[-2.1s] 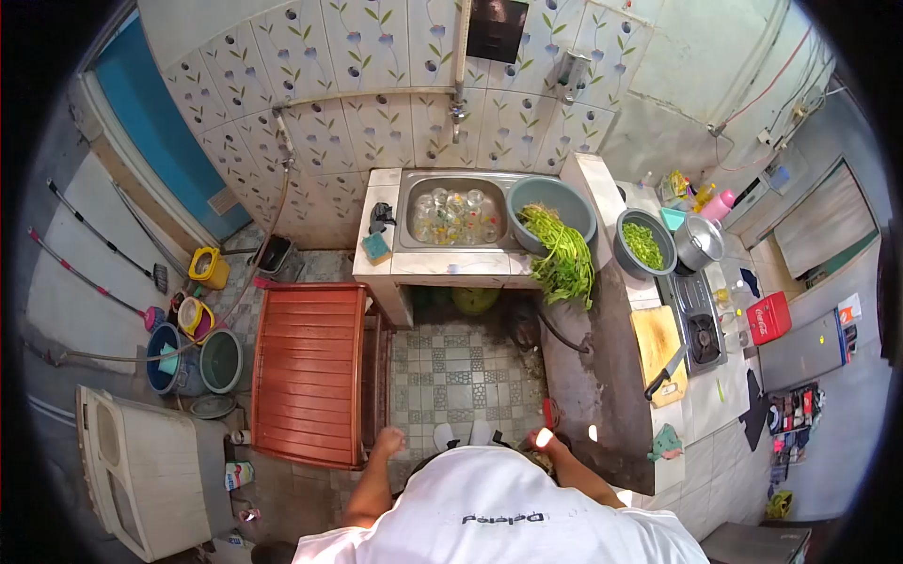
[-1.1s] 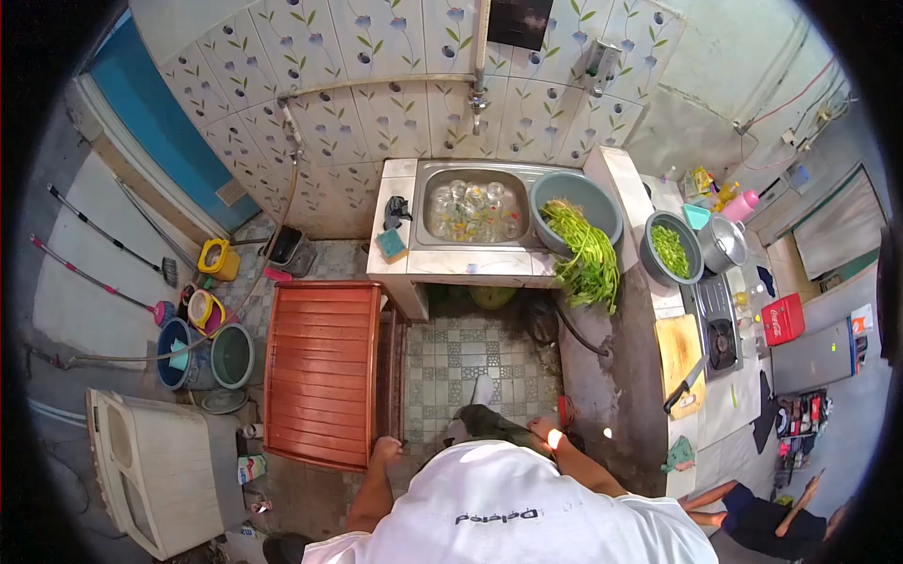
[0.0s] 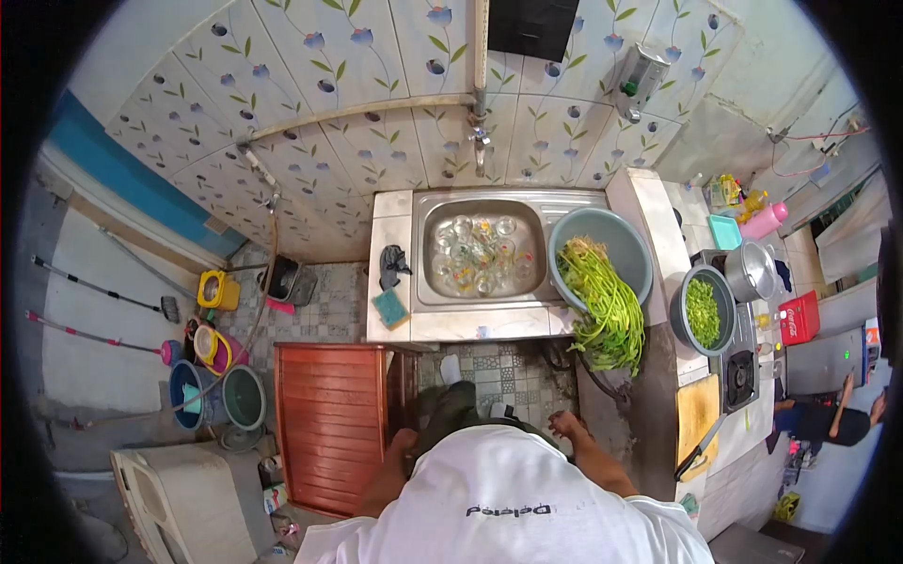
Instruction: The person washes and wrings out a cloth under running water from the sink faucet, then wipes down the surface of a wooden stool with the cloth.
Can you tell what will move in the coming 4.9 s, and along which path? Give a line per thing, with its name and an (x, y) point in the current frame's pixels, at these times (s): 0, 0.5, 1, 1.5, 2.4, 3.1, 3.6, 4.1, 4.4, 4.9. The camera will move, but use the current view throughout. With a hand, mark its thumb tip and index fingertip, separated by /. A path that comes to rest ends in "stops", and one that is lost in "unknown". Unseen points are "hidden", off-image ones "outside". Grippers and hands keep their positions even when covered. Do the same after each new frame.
dark gray cloth: (392, 265) (392, 265) (392, 265) (406, 251) (488, 254) (463, 246) (452, 252) (461, 240) (484, 247) (467, 231)
left hand: (418, 432)/(418, 439) (409, 339)/(412, 344) (392, 282)/(395, 274) (402, 253)/(400, 252) (462, 264)/(466, 268) (458, 236)/(462, 239) (443, 240)/(449, 245) (454, 230)/(459, 233) (483, 241)/(485, 238) (462, 236)/(463, 235)
right hand: (549, 421)/(546, 424) (509, 357)/(506, 359) (514, 354)/(509, 357) (520, 346)/(521, 352) (506, 228)/(499, 233) (476, 235)/(477, 237) (484, 144)/(476, 131) (483, 223)/(475, 240) (483, 215)/(471, 218) (473, 195)/(471, 205)

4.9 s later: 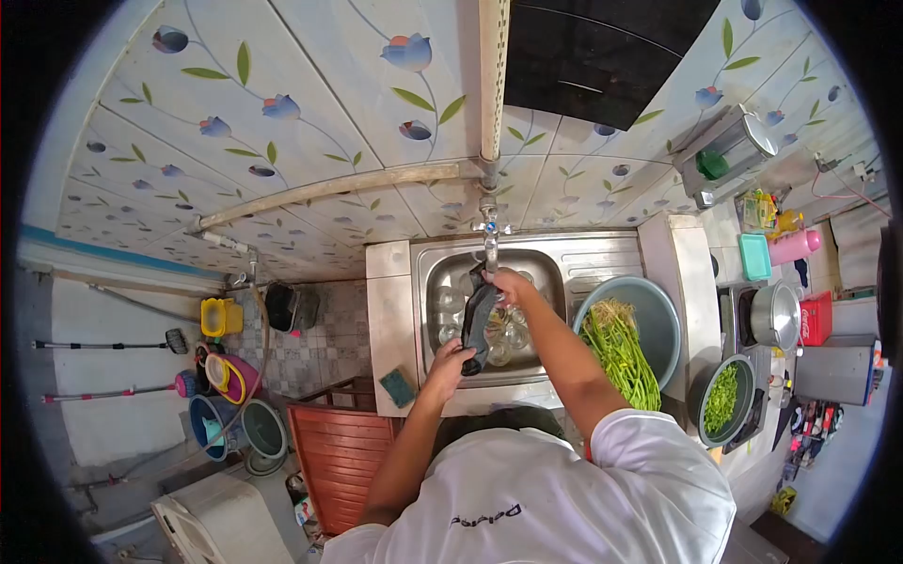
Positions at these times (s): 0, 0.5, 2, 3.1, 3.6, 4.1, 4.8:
dark gray cloth: (477, 319) (493, 289) (447, 296) (432, 286) (433, 282) (432, 290) (431, 302)
left hand: (471, 349)/(473, 343) (488, 269)/(496, 273) (432, 291)/(440, 304) (428, 292)/(440, 284) (429, 288)/(434, 273) (418, 292)/(427, 277) (424, 293)/(419, 272)
right hand: (483, 268)/(481, 279) (493, 320)/(488, 302) (452, 270)/(451, 278) (437, 286)/(438, 272) (440, 274)/(442, 280) (427, 272)/(432, 260) (430, 282)/(420, 292)

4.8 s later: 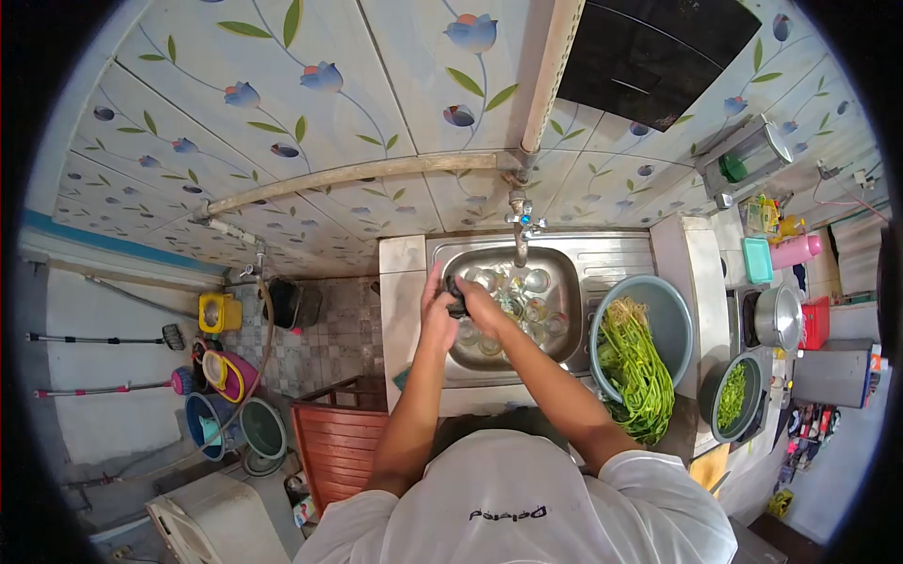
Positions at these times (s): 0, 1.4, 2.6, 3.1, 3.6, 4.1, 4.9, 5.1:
dark gray cloth: (456, 296) (452, 341) (444, 285) (427, 272) (434, 281) (453, 304) (524, 287) (508, 297)
left hand: (451, 287)/(446, 265) (459, 329)/(459, 325) (439, 288)/(456, 281) (426, 287)/(448, 281) (432, 298)/(449, 295) (438, 292)/(453, 292) (524, 290)/(525, 277) (503, 319)/(509, 304)
right hand: (456, 276)/(443, 286) (459, 275)/(454, 285) (455, 310)/(456, 286) (436, 294)/(437, 273) (454, 259)/(453, 249) (459, 303)/(459, 294) (524, 268)/(507, 269) (510, 253)/(498, 257)

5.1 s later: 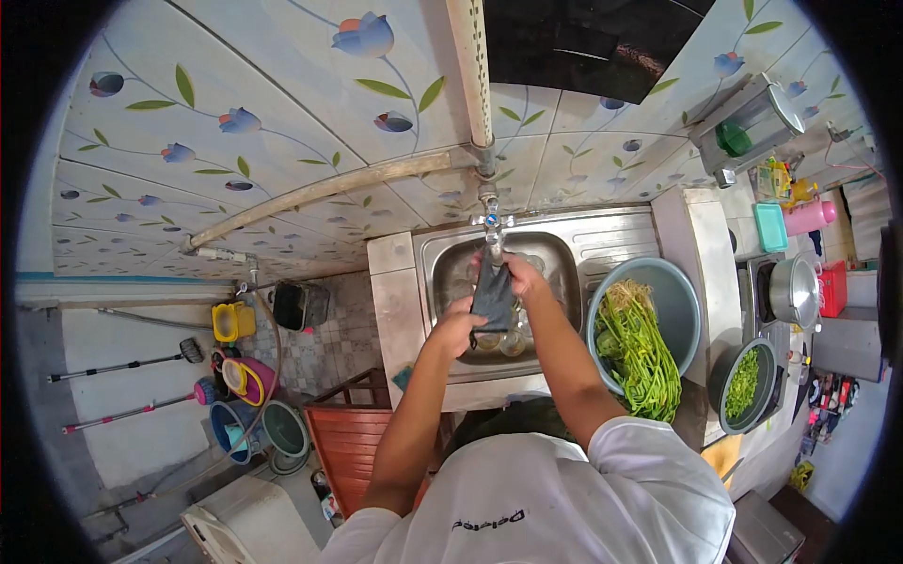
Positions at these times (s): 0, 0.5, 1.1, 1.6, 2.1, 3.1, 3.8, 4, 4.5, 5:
dark gray cloth: (492, 295) (482, 291) (496, 268) (474, 281) (517, 273) (494, 300) (502, 289) (506, 257) (488, 302) (484, 306)
left hand: (485, 320)/(491, 303) (467, 308)/(478, 306) (488, 260)/(500, 257) (483, 297)/(479, 278) (502, 272)/(506, 259) (495, 315)/(503, 294) (496, 297)/(512, 276) (504, 266)/(514, 245) (480, 334)/(498, 307) (469, 331)/(484, 318)
right hand: (493, 246)/(481, 252) (494, 264)/(491, 264) (504, 307)/(503, 299) (483, 267)/(478, 269) (535, 270)/(533, 270) (497, 267)/(487, 277) (521, 261)/(516, 262) (522, 292)/(511, 295) (492, 256)/(476, 258) (502, 258)/(501, 263)

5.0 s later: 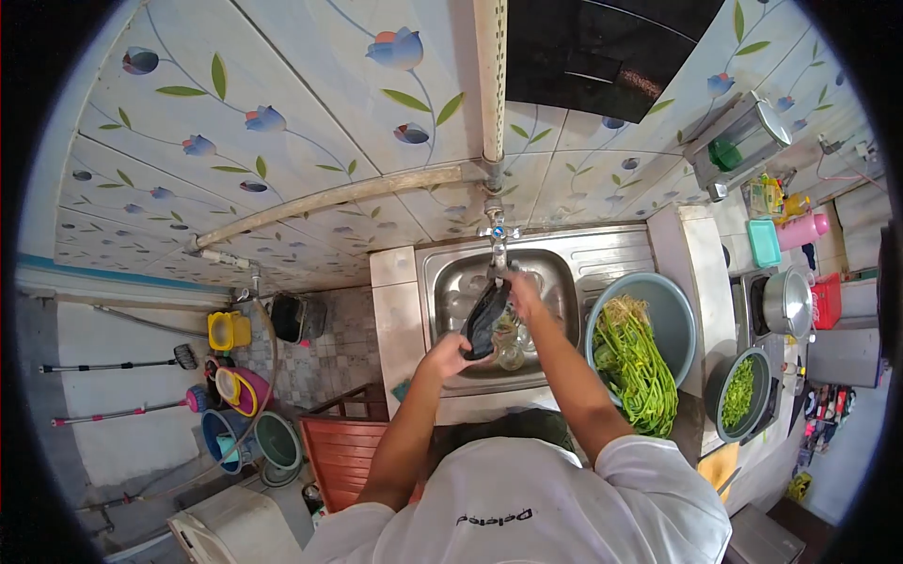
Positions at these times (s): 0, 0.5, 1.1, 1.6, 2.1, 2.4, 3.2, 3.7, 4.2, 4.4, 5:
dark gray cloth: (485, 319) (464, 291) (434, 314) (463, 328) (464, 314) (439, 333) (445, 325) (441, 325) (481, 333) (487, 329) (503, 285)
left hand: (472, 342)/(486, 330) (452, 296)/(473, 298) (429, 305)/(448, 303) (453, 339)/(468, 333) (453, 336)/(467, 341) (431, 322)/(449, 322) (438, 333)/(461, 328) (431, 315)/(449, 312) (449, 344)/(463, 345) (466, 340)/(474, 347) (501, 288)/(501, 277)
right hand: (503, 272)/(502, 277) (460, 319)/(469, 294) (431, 336)/(434, 317) (478, 305)/(463, 312) (480, 301)/(481, 295) (461, 313)/(458, 304) (447, 353)/(448, 332) (440, 356)/(438, 329) (523, 280)/(516, 279) (546, 285)/(534, 288) (511, 279)/(493, 279)

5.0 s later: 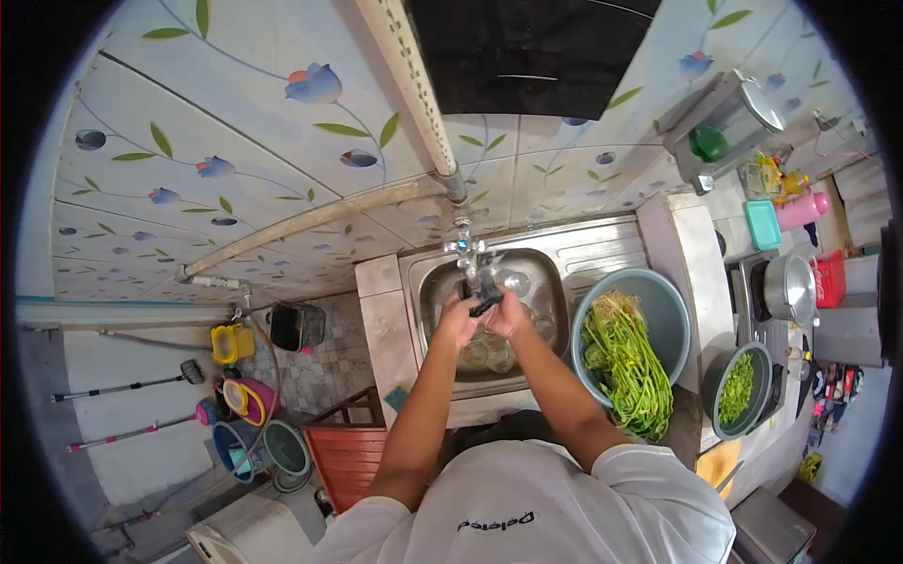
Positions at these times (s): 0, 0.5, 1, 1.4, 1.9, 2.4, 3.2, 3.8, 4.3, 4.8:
dark gray cloth: (483, 292) (465, 324) (478, 294) (481, 309) (471, 313) (485, 299) (468, 324) (495, 287) (464, 309) (441, 333)
left hand: (479, 296)/(480, 284) (453, 351)/(468, 353) (470, 282)/(484, 283) (480, 303)/(489, 307) (464, 311)/(474, 307) (487, 303)/(487, 292) (456, 342)/(471, 339) (492, 276)/(501, 280) (457, 324)/(473, 327) (432, 339)/(441, 331)
right hand: (491, 285)/(472, 286) (464, 263)/(458, 264) (484, 321)/(480, 319) (474, 288)/(470, 294) (484, 284)/(482, 270) (507, 276)/(494, 281) (473, 275)/(470, 276) (511, 290)/(503, 295) (461, 267)/(458, 267) (472, 318)/(464, 332)

